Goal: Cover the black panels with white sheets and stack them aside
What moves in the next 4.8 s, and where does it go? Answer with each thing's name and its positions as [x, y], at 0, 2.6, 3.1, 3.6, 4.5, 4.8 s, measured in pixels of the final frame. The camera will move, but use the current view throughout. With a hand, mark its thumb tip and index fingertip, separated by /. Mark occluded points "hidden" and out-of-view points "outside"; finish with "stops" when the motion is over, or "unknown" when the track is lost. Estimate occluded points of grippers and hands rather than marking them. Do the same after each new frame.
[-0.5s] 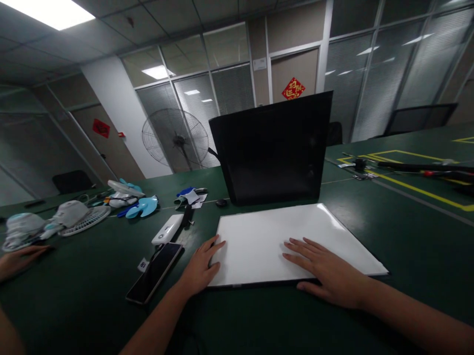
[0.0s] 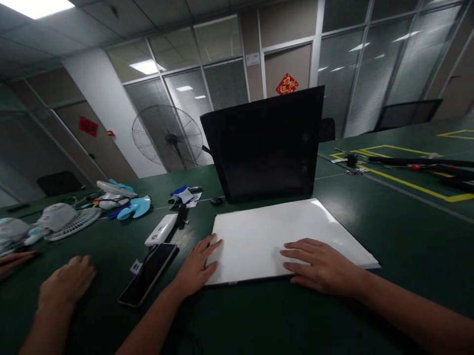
glossy translucent film: [280, 241] hidden hidden [411, 216] [413, 214] [366, 241]
left hand: [216, 261]/[221, 241] [212, 254]/[213, 234] [212, 254]/[213, 235] [210, 247]/[214, 235] [235, 288]/[226, 253] [237, 282]/[228, 254]

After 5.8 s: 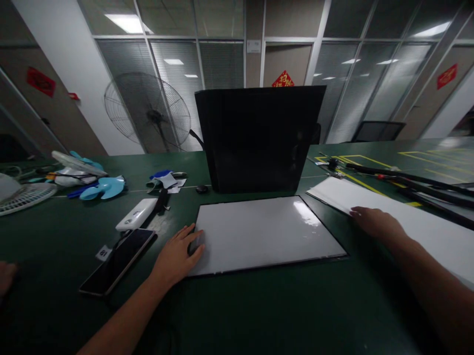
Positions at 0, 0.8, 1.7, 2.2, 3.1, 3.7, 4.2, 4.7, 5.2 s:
frosted translucent sheet: [396, 219] [263, 232] [256, 233] [263, 232] [263, 232] [263, 232] hidden hidden hidden
opaque white sheet: hidden [375, 209] [375, 209] [376, 211] [301, 231] [277, 228] [267, 231] stops
frosted translucent sheet: hidden hidden hidden hidden [377, 207] [377, 207] [377, 207] [382, 212] [379, 224]
right hand: [355, 213]/[357, 214] [272, 272]/[258, 250] [294, 234]/[292, 226] [345, 211]/[349, 207] [273, 267]/[263, 254] [278, 253]/[274, 236] [280, 267]/[269, 239] [339, 210]/[342, 207] [329, 211]/[330, 212]

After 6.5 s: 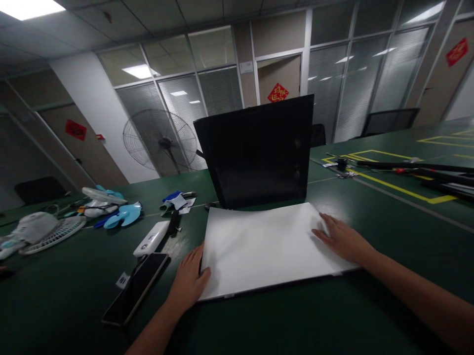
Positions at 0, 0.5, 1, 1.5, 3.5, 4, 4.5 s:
black flat panel: [270, 251] [270, 251] [270, 251] [271, 247] hidden hidden [307, 274]
frosted translucent sheet: [270, 248] [267, 249] [273, 246] [272, 242] hidden hidden [386, 218]
left hand: [206, 267]/[206, 244] [211, 266]/[213, 250] [212, 266]/[213, 250] [197, 266]/[211, 248] [211, 263]/[214, 250] [210, 264]/[212, 249] [203, 252]/[208, 243]
right hand: [315, 230]/[321, 215] [308, 256]/[297, 229] [302, 284]/[292, 278] [319, 285]/[299, 277] unknown

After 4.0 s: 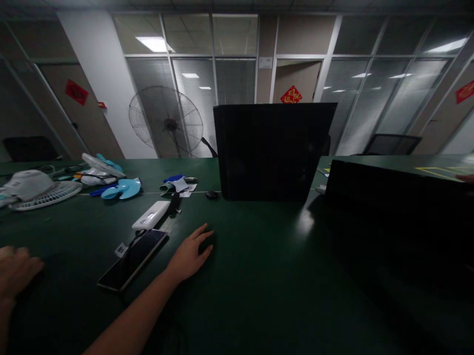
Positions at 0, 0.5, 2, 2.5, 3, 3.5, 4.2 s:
black flat panel: hidden [310, 267] [276, 249] stops
opaque white sheet: hidden hidden [377, 221] [377, 221] [377, 221] [390, 226] [343, 244]
frosted translucent sheet: hidden [390, 228] [319, 250] [276, 246] stops
left hand: [211, 247]/[213, 233] [207, 234]/[210, 227] [212, 243]/[210, 229] [216, 248]/[215, 233] [214, 247]/[214, 235] [212, 245]/[210, 233] [211, 241]/[210, 234]

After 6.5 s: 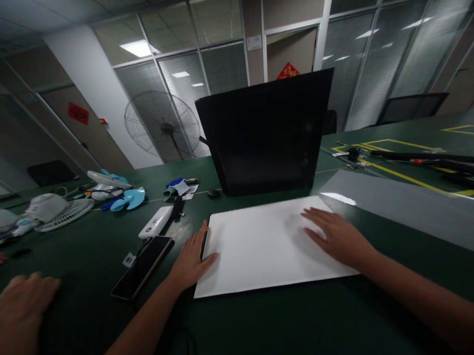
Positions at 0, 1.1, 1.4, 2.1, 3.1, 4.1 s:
glossy translucent film: [400, 204] [419, 217] [415, 216] [310, 246] [279, 247] [281, 248]
left hand: [217, 252]/[207, 223] [213, 251]/[210, 231] [213, 253]/[210, 233] [213, 248]/[211, 232] [209, 250]/[212, 233] [199, 250]/[212, 232]
right hand: [309, 233]/[303, 216] [354, 205]/[359, 200] [350, 205]/[362, 200] [284, 263]/[282, 235] [318, 226]/[325, 212] [312, 300]/[299, 293]

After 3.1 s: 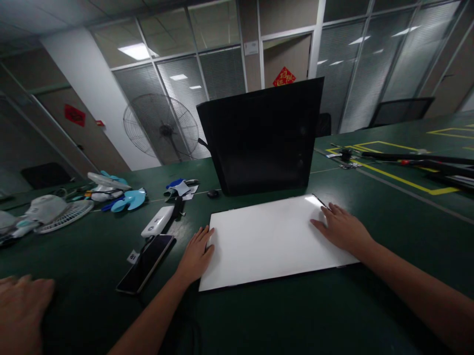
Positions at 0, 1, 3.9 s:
black flat panel: [276, 242] [278, 240] [328, 247]
glossy translucent film: [276, 239] [276, 235] [387, 201]
left hand: [211, 245]/[213, 230] [201, 245]/[213, 229] [211, 239]/[211, 228]
right hand: [312, 221]/[318, 209] [304, 283]/[294, 279] [392, 294]/[358, 268]

